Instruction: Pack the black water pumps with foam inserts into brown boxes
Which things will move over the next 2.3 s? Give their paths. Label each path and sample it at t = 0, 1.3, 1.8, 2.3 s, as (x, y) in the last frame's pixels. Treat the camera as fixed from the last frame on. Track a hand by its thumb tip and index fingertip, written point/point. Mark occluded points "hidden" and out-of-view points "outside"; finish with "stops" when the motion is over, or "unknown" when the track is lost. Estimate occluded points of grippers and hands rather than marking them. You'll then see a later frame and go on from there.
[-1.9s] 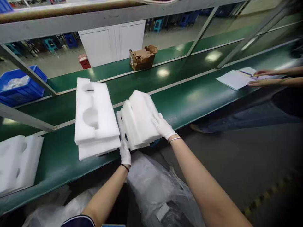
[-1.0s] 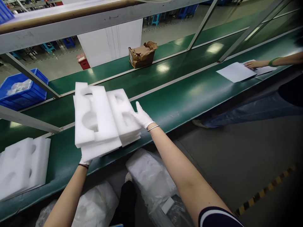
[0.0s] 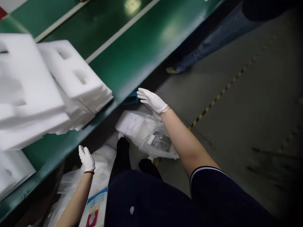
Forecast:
large translucent plastic bag: (144, 134) (159, 134) (155, 130) (155, 130)
white foam insert with a slot: hidden (137, 131) (143, 129) (141, 130)
left hand: (86, 147)/(81, 145) (134, 132)/(131, 127) (148, 136)/(145, 127) (142, 130)/(139, 128)
right hand: (144, 90)/(138, 88) (154, 139)/(155, 137) (154, 133)/(152, 133) (148, 135)/(152, 133)

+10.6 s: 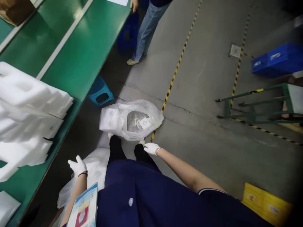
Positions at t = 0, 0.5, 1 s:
right hand: (143, 149)/(144, 148) (154, 146)/(155, 146) (142, 128)/(145, 123)

